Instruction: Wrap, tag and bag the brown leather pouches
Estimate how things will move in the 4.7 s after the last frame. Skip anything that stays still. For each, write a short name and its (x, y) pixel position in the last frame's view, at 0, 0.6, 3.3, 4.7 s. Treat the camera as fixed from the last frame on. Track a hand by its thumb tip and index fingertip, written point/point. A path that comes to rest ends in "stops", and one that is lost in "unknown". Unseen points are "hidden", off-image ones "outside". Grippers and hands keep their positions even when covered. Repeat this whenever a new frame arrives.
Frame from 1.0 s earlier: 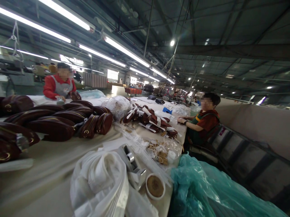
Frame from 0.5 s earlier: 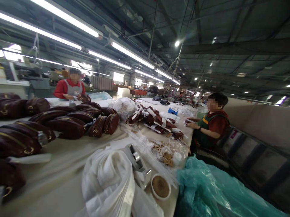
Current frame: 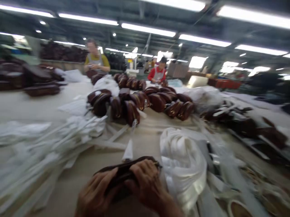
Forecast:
brown leather zip pouch: (125, 176) (123, 178) (128, 195) (137, 179)
white foam wrapping piece: (129, 151) (120, 155) hidden outside
left hand: (115, 183)/(117, 174) (114, 184)/(111, 176) (133, 180)/(128, 176) (138, 179)/(139, 161)
right hand: (126, 182)/(129, 174) (133, 176)/(131, 169) outside/(167, 196) (143, 171)/(142, 163)

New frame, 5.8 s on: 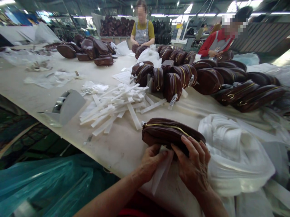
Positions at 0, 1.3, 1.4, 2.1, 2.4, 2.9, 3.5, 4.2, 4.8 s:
brown leather zip pouch: (172, 135) (171, 136) (170, 134) (173, 140) (171, 137) (167, 138) (161, 134) (165, 134) (167, 142)
narrow white foam strip: hidden hidden hidden hidden hidden hidden hidden (159, 86) (159, 122)
white foam wrapping piece: (162, 168) (164, 168) (164, 167) (159, 167) (160, 164) (160, 158) (155, 155) (150, 153) (154, 164)
left hand: (170, 153)/(169, 148) (169, 151)/(168, 148) (170, 150)/(169, 148) (172, 137)/(175, 133) (172, 137)/(170, 136) (174, 132)/(172, 131) (176, 134)/(174, 128) (167, 134)/(171, 131) (170, 140)/(172, 135)
right hand: (180, 154)/(172, 146) (178, 149)/(170, 146) (177, 149)/(170, 145) (181, 147)/(179, 136) (176, 142)/(178, 135) unknown

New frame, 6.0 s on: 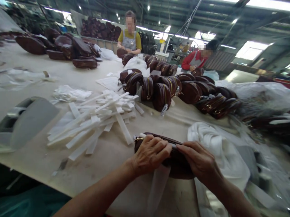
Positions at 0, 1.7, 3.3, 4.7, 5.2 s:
brown leather zip pouch: (169, 157) (181, 156) (173, 159) (170, 156) (180, 204)
narrow white foam strip: (169, 145) (183, 146) (181, 147) (182, 143) (205, 198)
white foam wrapping piece: (159, 186) hidden (168, 180) (164, 173) hidden
clear plastic strip: hidden hidden hidden (274, 176) (191, 151)
right hand: (185, 150)/(176, 148) (184, 157)/(186, 150) outside (262, 179)/(257, 174) (199, 154)/(188, 146)

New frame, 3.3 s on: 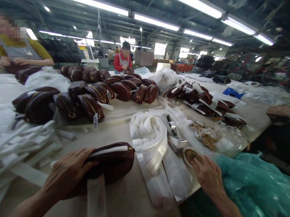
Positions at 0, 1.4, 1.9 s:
brown leather zip pouch: (100, 169) (98, 168) (91, 216)
narrow white foam strip: (108, 151) (108, 146) (116, 186)
clear plastic strip: hidden (159, 130) (109, 151)
left hand: (95, 159)/(96, 150) (93, 155)/(95, 151) outside/(99, 188)
right hand: (194, 161)/(193, 159) (156, 136)/(155, 134) (111, 150)/(109, 147)

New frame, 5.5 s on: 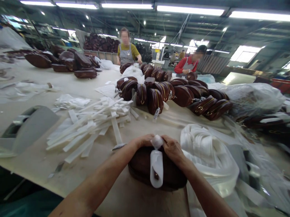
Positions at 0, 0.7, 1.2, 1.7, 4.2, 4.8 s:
brown leather zip pouch: (157, 169) (156, 170) (157, 170) (156, 169) hidden (153, 164)
clear plastic strip: (157, 142) (159, 150) (155, 146) (155, 147) hidden (157, 148)
right hand: (161, 142)/(157, 140) (155, 149)/(153, 148) (155, 161)/(152, 149) (155, 161)/(153, 151) unknown

